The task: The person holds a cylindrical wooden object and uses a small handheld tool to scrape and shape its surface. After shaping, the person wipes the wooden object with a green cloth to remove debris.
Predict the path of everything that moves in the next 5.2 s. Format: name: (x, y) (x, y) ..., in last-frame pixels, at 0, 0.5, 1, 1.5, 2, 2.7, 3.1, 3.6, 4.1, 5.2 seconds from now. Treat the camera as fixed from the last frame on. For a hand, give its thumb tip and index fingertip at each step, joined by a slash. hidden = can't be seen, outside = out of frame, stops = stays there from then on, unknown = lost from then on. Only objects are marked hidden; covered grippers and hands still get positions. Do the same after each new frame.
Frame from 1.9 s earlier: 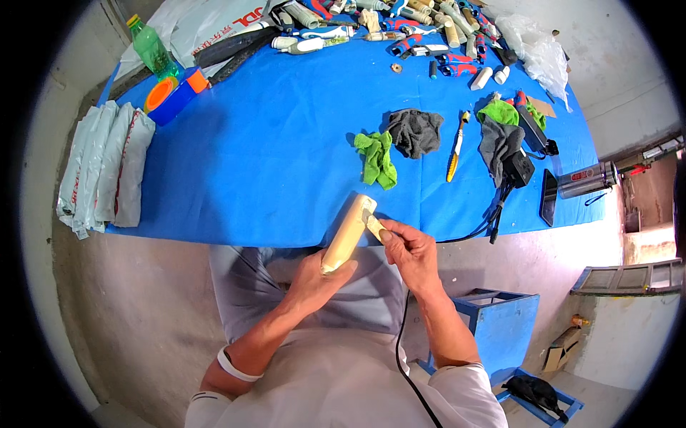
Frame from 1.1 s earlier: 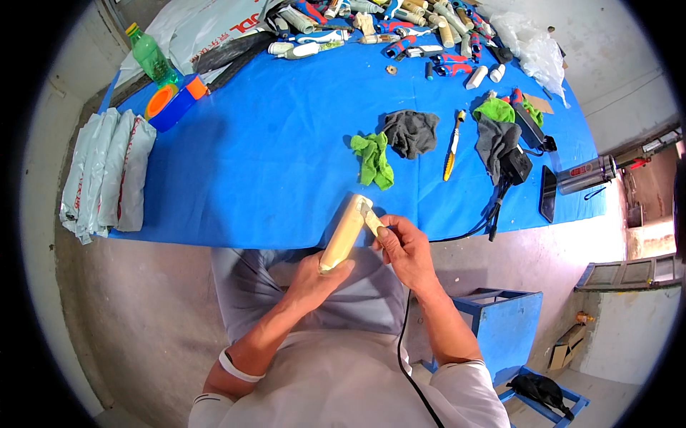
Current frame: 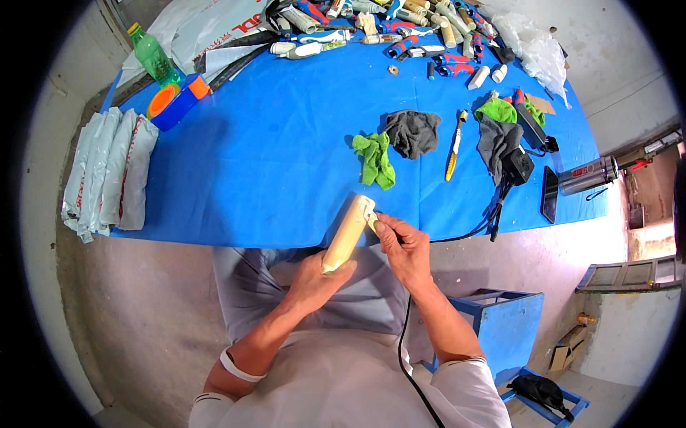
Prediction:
small scraping knife: (373, 220) (368, 228) (371, 224) (366, 232) (374, 219) (369, 228) (373, 219) stops

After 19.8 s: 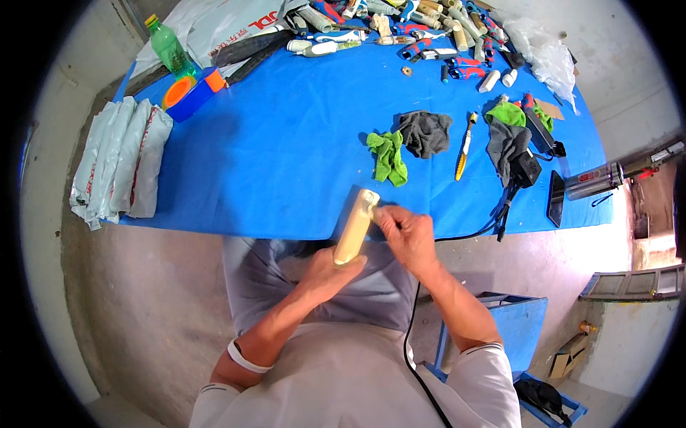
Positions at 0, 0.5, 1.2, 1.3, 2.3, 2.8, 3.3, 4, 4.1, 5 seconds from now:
small scraping knife: (373, 211) (378, 204) (381, 204) (382, 204) (378, 206) (376, 205) (378, 200) (382, 193) (380, 194) (376, 202)
right hand: (378, 210)/(380, 212) (381, 212)/(381, 214) (387, 206)/(386, 207) (387, 205)/(386, 206) (382, 209)/(384, 210) (382, 208)/(381, 211) (380, 201)/(383, 205) (387, 196)/(386, 200) (385, 197)/(385, 200) (383, 205)/(384, 206)

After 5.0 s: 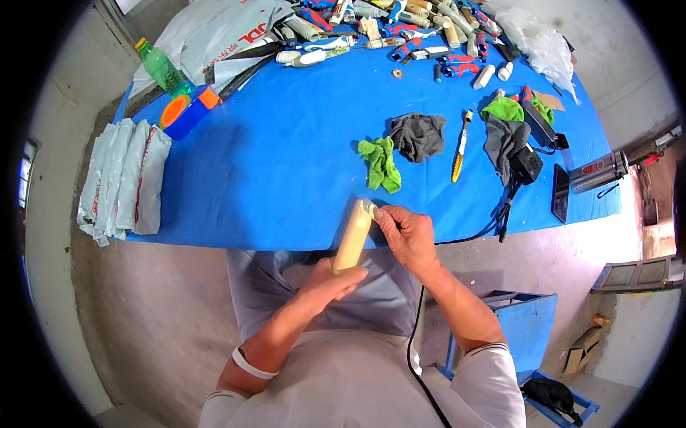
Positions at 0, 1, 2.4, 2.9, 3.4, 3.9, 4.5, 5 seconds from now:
small scraping knife: (372, 210) (370, 215) (363, 195) (438, 238) (464, 247) (360, 219) stops
right hand: (378, 212)/(380, 213) (375, 221)/(375, 222) (357, 208)/(365, 197) (422, 242)/(418, 249) (465, 252)/(458, 253) (374, 223)/(375, 216) (370, 220)/(374, 213) (367, 220)/(369, 214)

